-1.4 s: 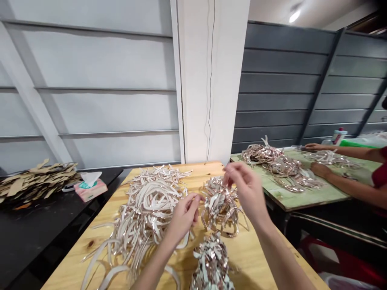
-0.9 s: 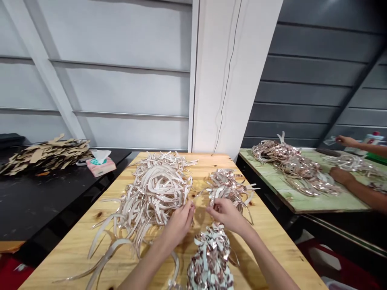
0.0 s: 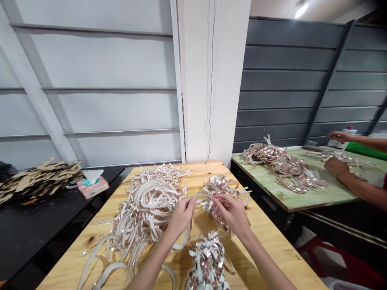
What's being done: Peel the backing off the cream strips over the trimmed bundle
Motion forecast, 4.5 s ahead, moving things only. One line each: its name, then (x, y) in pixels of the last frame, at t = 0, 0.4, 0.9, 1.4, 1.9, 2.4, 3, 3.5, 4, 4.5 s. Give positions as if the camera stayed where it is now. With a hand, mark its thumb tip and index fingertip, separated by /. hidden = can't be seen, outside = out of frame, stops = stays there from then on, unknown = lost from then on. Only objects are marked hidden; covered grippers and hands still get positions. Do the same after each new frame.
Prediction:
cream and rose-gold strip: (204, 192) (215, 198) (205, 195) (199, 205) (200, 211) (201, 222) (202, 218) (200, 217) (209, 221) (199, 198)
left hand: (195, 195)/(193, 211) (208, 197)/(212, 201) (197, 190)/(201, 195) (209, 198)/(208, 206) (206, 200)/(206, 211) (205, 203)/(209, 212) (210, 207)/(211, 216) (199, 191)/(200, 204) (211, 203)/(210, 211) (214, 201)/(210, 213)
right hand: (214, 200)/(213, 199) (210, 201)/(209, 202) (213, 202)/(212, 201) (209, 204)/(207, 207) (207, 205)/(207, 209) (207, 205)/(206, 206) (210, 204)/(212, 209) (215, 199)/(214, 201) (211, 203)/(212, 209) (213, 207)/(214, 213)

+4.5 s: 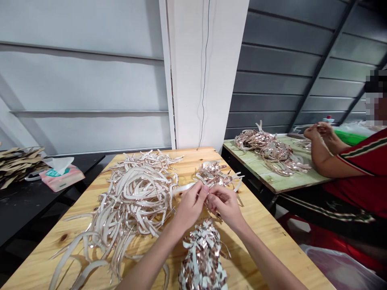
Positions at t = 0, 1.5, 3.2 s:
cream and rose-gold strip: (192, 187) (205, 192) (197, 195)
left hand: (209, 189)/(204, 201) (199, 187)/(202, 198) unknown
right hand: (208, 195)/(209, 201) (226, 184)/(227, 193) (217, 184)/(221, 194)

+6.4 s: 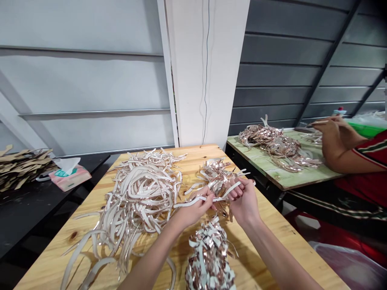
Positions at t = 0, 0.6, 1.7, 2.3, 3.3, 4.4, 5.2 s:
cream and rose-gold strip: (195, 201) (187, 202) (177, 188) (180, 188) hidden hidden hidden
thin white backing strip: (232, 189) (236, 184) (222, 187) (224, 191) (201, 243) (195, 229) (195, 229)
cream and rose-gold strip: hidden hidden hidden hidden hidden (240, 176) (221, 196)
left hand: (215, 195)/(217, 205) (211, 195)/(209, 204) (202, 181)/(200, 192) (207, 186)/(208, 191) (145, 156)/(150, 160) (213, 188)/(212, 189) (206, 185)/(212, 182)
right hand: (236, 179)/(243, 190) (241, 176)/(246, 183) (208, 188)/(208, 187) (211, 190)/(208, 195) (195, 260)/(179, 253) (234, 175)/(233, 175) (209, 190)/(206, 191)

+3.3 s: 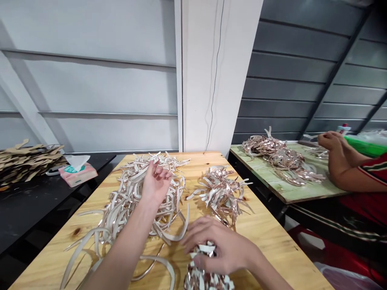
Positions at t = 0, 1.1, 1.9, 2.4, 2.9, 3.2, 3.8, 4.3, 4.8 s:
thin white backing strip: (204, 248) (199, 233) stops
cream and rose-gold strip: hidden (245, 184) (225, 203) (195, 188) (208, 196) (213, 205) (204, 191) (213, 197) (215, 198)
left hand: (154, 159)/(158, 163) (218, 194)/(216, 196) (211, 190)/(217, 189) (203, 181)/(201, 177) (208, 182)/(209, 199) (209, 186)/(211, 202) (205, 181)/(205, 202) (212, 196)/(205, 212) (219, 194)/(215, 206)
right hand: (198, 264)/(183, 256) (239, 183)/(237, 183) (214, 196)/(210, 197) (213, 198)/(206, 193) (212, 201)/(206, 188) (214, 195)/(211, 193) (216, 193)/(215, 201) (218, 196)/(217, 205) (216, 199)/(215, 207)

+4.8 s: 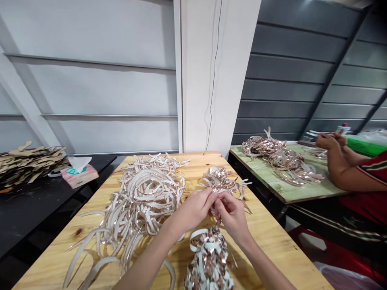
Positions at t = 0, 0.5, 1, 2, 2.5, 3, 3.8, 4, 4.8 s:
cream and rose-gold strip: (214, 198) (216, 198) (213, 194) (213, 195) (210, 193) (206, 194) (204, 197) (203, 194) (195, 199)
left hand: (218, 194)/(214, 206) (217, 191)/(215, 204) (209, 185)/(212, 197) (209, 189)/(211, 202) (206, 185)/(205, 197) unknown
right hand: (215, 198)/(214, 206) (219, 197)/(218, 204) (228, 194)/(232, 200) (219, 192)/(222, 202) (227, 188)/(228, 197) (212, 198)/(212, 207) (230, 189)/(234, 197) (236, 185)/(239, 193) (213, 196)/(215, 209)

